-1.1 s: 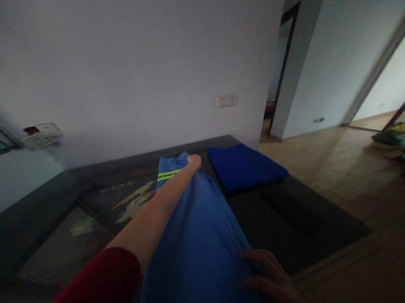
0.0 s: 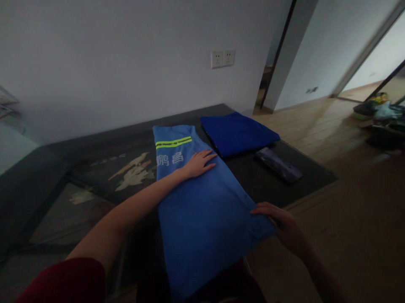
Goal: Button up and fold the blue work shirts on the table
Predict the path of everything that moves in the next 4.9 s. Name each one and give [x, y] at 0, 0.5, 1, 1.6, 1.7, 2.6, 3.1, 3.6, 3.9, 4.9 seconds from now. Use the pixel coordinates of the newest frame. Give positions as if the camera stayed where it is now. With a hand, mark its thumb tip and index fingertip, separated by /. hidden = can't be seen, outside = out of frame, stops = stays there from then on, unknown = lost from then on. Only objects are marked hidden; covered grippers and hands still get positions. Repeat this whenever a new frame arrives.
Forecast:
light blue work shirt with yellow stripe: [199, 202] [200, 199] [197, 197] [190, 199] [191, 202] [185, 205] [185, 205] [185, 205] [189, 205] [201, 206]
left hand: [213, 165]/[216, 155] [187, 172]/[192, 164] [194, 280]/[207, 259] [153, 282]/[178, 267] [149, 285]/[171, 267] [158, 261]/[173, 235] [168, 259]/[182, 237] [162, 267]/[183, 251] [162, 282]/[181, 252] [117, 185]/[151, 182]
right hand: [263, 215]/[250, 214] [256, 212]/[255, 209] [251, 208]/[245, 202] [246, 214]/[243, 214] [245, 219]/[243, 217] [229, 204]/[225, 188] [220, 207]/[213, 193] [249, 221]/[227, 218] [244, 225]/[226, 221] [239, 155]/[235, 147]

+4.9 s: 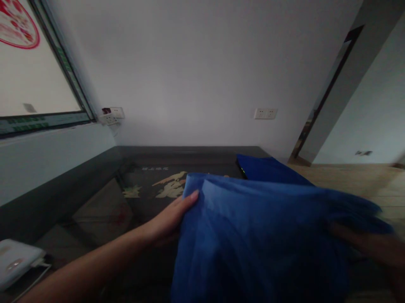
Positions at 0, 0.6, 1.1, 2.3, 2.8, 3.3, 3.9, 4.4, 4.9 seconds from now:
light blue work shirt with yellow stripe: [263, 236] [229, 224] stops
left hand: [197, 194]/[210, 200] [201, 178]/[200, 177] [203, 178]/[202, 180] [205, 174]/[207, 170] [214, 198]/[212, 186] [209, 191]/[208, 182] [209, 190]/[209, 179] [212, 234]/[224, 219] [212, 251]/[226, 234]
right hand: [294, 201]/[287, 193] [233, 182]/[233, 185] [240, 187]/[236, 182] [250, 190]/[250, 183] [228, 199]/[227, 188] [232, 195]/[233, 185] [231, 194]/[231, 185] [241, 217]/[237, 198] [241, 245]/[239, 223]

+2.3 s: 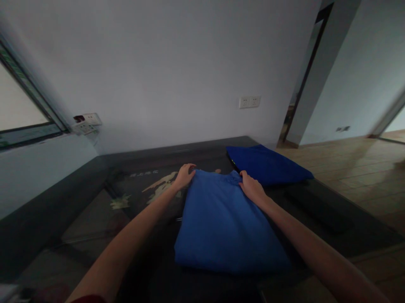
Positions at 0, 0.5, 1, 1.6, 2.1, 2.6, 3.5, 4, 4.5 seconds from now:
light blue work shirt with yellow stripe: [221, 221] [221, 222] [221, 222] [221, 222] [221, 222] [221, 222] [221, 222] [218, 221] [233, 182]
left hand: [194, 172]/[196, 167] [205, 195]/[203, 183] [200, 189]/[199, 179] [201, 187]/[199, 176] [205, 233]/[215, 215] [207, 250]/[220, 230] [197, 186]/[196, 186] [193, 182]/[197, 184] [200, 155]/[204, 157]
right hand: [240, 182]/[240, 174] [219, 193]/[218, 182] [224, 189]/[223, 179] [223, 188]/[223, 179] [231, 210]/[227, 192] [235, 238]/[232, 216] [264, 217]/[254, 219] [249, 216]/[242, 207] [260, 174]/[252, 165]

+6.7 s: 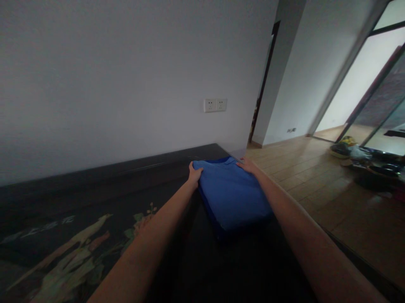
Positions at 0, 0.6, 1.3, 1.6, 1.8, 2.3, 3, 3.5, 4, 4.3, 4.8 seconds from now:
light blue work shirt with yellow stripe: [233, 192] [232, 188] [231, 188] [234, 189] [233, 189] [233, 187] [234, 189] [231, 184] [231, 184] [234, 185] [236, 188]
left hand: [203, 169]/[192, 162] [205, 171]/[201, 157] [204, 203]/[208, 200] [218, 225]/[218, 211] [220, 226]/[216, 213] [227, 227]/[224, 208] [223, 231]/[220, 230] [245, 219]/[245, 204] [240, 220]/[241, 207] [204, 184]/[203, 176] [199, 171]/[193, 164]
right hand: [236, 164]/[237, 160] [238, 162]/[235, 158] [241, 167]/[238, 164] [279, 189]/[275, 186] [281, 196]/[281, 194] [278, 193]/[279, 196] [281, 195]/[284, 200] [252, 187]/[250, 179] unknown

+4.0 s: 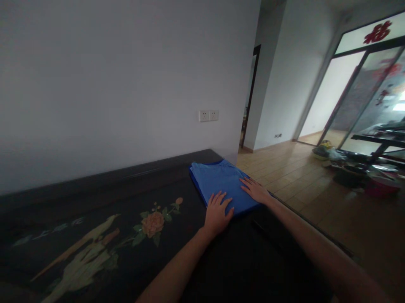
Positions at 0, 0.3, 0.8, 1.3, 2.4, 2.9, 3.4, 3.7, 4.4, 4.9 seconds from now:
left hand: [232, 209]/[233, 199] [202, 183]/[200, 177] [196, 173]/[191, 168] [202, 173]/[200, 165] [134, 209]/[139, 203] [114, 288]/[134, 249] outside/[157, 290] outside outside outside

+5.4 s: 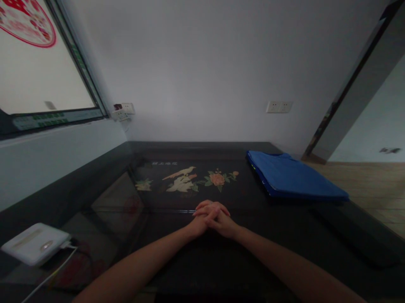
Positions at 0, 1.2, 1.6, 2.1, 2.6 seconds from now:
left hand: [220, 209]/[229, 217] [221, 210]/[229, 218] [222, 216]/[229, 222] stops
right hand: [203, 220]/[194, 216] [202, 222]/[194, 217] [203, 230]/[194, 222] stops

